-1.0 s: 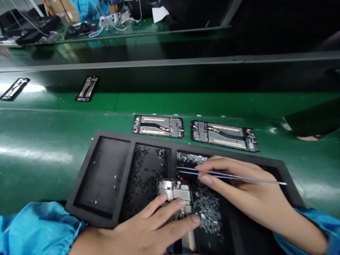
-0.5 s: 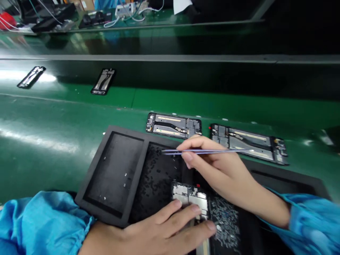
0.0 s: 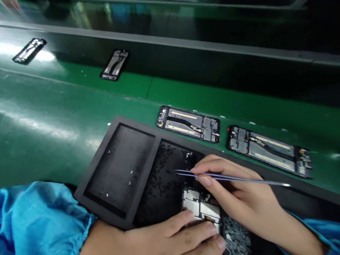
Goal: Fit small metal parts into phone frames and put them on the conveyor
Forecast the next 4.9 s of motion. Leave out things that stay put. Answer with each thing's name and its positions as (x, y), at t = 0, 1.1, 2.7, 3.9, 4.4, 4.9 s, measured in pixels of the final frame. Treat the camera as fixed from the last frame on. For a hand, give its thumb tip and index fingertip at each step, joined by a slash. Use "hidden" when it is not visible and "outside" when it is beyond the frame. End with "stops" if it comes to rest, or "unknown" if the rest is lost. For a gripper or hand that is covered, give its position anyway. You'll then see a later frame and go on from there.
purple tweezers: (233, 178) (217, 184) (262, 186) (264, 151) outside outside
phone frame with black flex cable: (201, 224) (204, 231) outside outside outside (294, 35)
left hand: outside/(219, 251) outside (191, 194)/(196, 194) (200, 194)/(194, 185) outside/(207, 249) (266, 64)/(256, 48)
right hand: (198, 174)/(192, 173) (189, 185)/(183, 184) (227, 180)/(248, 193) (238, 144)/(259, 155) outside/(329, 128) outside

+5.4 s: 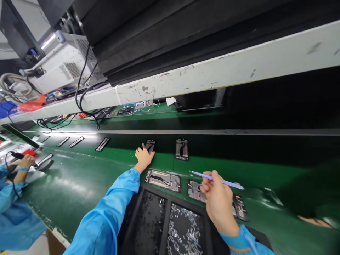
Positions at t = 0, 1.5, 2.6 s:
purple tweezers: (217, 180) (202, 218) (200, 218)
phone frame with black flex cable: (150, 147) (157, 246) (157, 252)
left hand: (154, 149)/(149, 145) (167, 222)/(163, 222) (163, 230)/(166, 226)
right hand: (211, 169)/(205, 175) (187, 208)/(189, 217) (185, 209)/(191, 225)

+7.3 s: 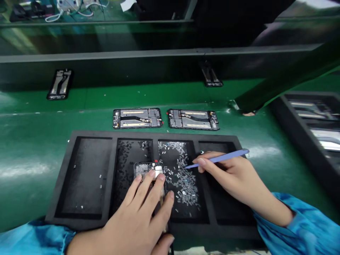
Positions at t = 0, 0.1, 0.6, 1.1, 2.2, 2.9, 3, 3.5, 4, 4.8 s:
purple tweezers: (217, 159) (231, 157) (149, 149) (150, 151) (147, 154) (147, 150) (164, 136) (144, 147) (141, 149) (135, 161)
left hand: (171, 238)/(172, 195) (171, 237)/(170, 193) (169, 233)/(165, 192) (169, 228)/(166, 191) (171, 232)/(166, 192) (170, 231)/(165, 191) (170, 231)/(165, 191) (168, 228)/(164, 191) (169, 223)/(164, 193) (162, 211)/(162, 192)
right hand: (198, 158)/(203, 172) (212, 154)/(210, 170) (131, 156)/(135, 160) (134, 158)/(137, 163) (131, 161)/(136, 164) (135, 158)/(138, 160) (141, 147)/(139, 150) (133, 153)/(129, 155) (131, 155)/(128, 159) (125, 167)/(120, 169)

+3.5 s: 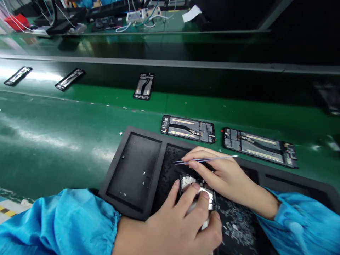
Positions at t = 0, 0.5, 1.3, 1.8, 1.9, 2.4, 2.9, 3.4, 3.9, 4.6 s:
purple tweezers: (205, 159) (202, 160) (192, 170) (253, 156) (244, 161) (228, 171) (227, 172) (230, 161) (222, 153) (215, 145)
phone frame with black flex cable: (195, 211) (197, 212) (196, 217) (195, 216) (195, 215) (197, 215) (208, 213) (205, 210) (205, 211) (210, 228)
left hand: outside/(217, 213) (219, 251)/(218, 216) (210, 234)/(214, 213) outside/(217, 215) outside/(219, 217) outside/(216, 212) (216, 218)/(192, 179) (204, 212)/(194, 179) (201, 211)/(198, 183) (195, 178)/(192, 178)
right hand: (189, 161)/(182, 162) (188, 163)/(182, 165) (178, 172)/(171, 172) (214, 160)/(202, 167) (220, 161)/(205, 168) (208, 170)/(196, 174) (212, 171)/(197, 175) (217, 161)/(205, 166) (210, 152)/(201, 161) (207, 143)/(203, 157)

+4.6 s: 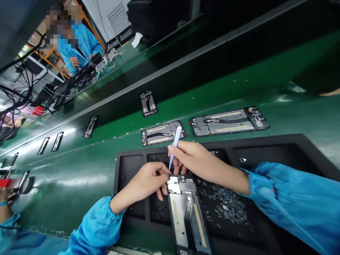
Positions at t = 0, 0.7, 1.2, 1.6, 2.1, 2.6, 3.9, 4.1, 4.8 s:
purple tweezers: (175, 147) (175, 147) (176, 143) (186, 135) (210, 127) (217, 125) (227, 169) (227, 169) (230, 163)
phone frame with black flex cable: (188, 216) (188, 222) (187, 215) (174, 209) (127, 102) (147, 98) stops
phone frame with black flex cable: (149, 103) (149, 103) (149, 103) (149, 103) (149, 103) (161, 102) (200, 218) (199, 220) (206, 230)
left hand: (172, 178)/(172, 178) (171, 179)/(169, 181) (164, 199)/(155, 182) (160, 200)/(145, 173) (140, 97)/(132, 96) (166, 95)/(152, 91) (201, 186)/(195, 174) (200, 183)/(196, 173) (197, 179)/(195, 180)
right hand: (167, 148)/(171, 159) (165, 146)/(169, 149) (168, 136)/(162, 137) (179, 125)/(172, 131) (186, 118)/(176, 123) (191, 121)/(179, 124) (205, 164)/(216, 171) (207, 162)/(218, 172) (211, 158)/(204, 154)

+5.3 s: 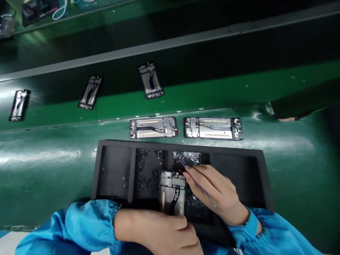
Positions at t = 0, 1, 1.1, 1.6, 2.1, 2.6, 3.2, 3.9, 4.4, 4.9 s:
purple tweezers: (199, 184) (215, 188) (205, 185) (196, 178) (193, 182) (183, 162) (195, 166) (224, 186) (217, 173) (228, 171)
phone frame with black flex cable: (173, 200) (173, 201) (174, 202) (175, 201) (176, 202) (177, 201) (172, 202) (174, 210) stops
left hand: outside/(190, 247) (189, 226)/(187, 198) (188, 226)/(187, 198) (187, 225)/(187, 200) (186, 225)/(187, 200) (189, 231)/(187, 201) (175, 204)/(169, 202) (171, 172)/(169, 177) (176, 178)/(172, 182) (168, 163)/(168, 171)
right hand: (187, 175)/(182, 170) (194, 179)/(183, 174) (189, 180)/(177, 178) (183, 179)/(171, 177) (178, 178)/(170, 172) (173, 163)/(172, 165) (180, 166)/(176, 169) (202, 179)/(198, 175) (201, 169)/(207, 169) (210, 162)/(222, 165)

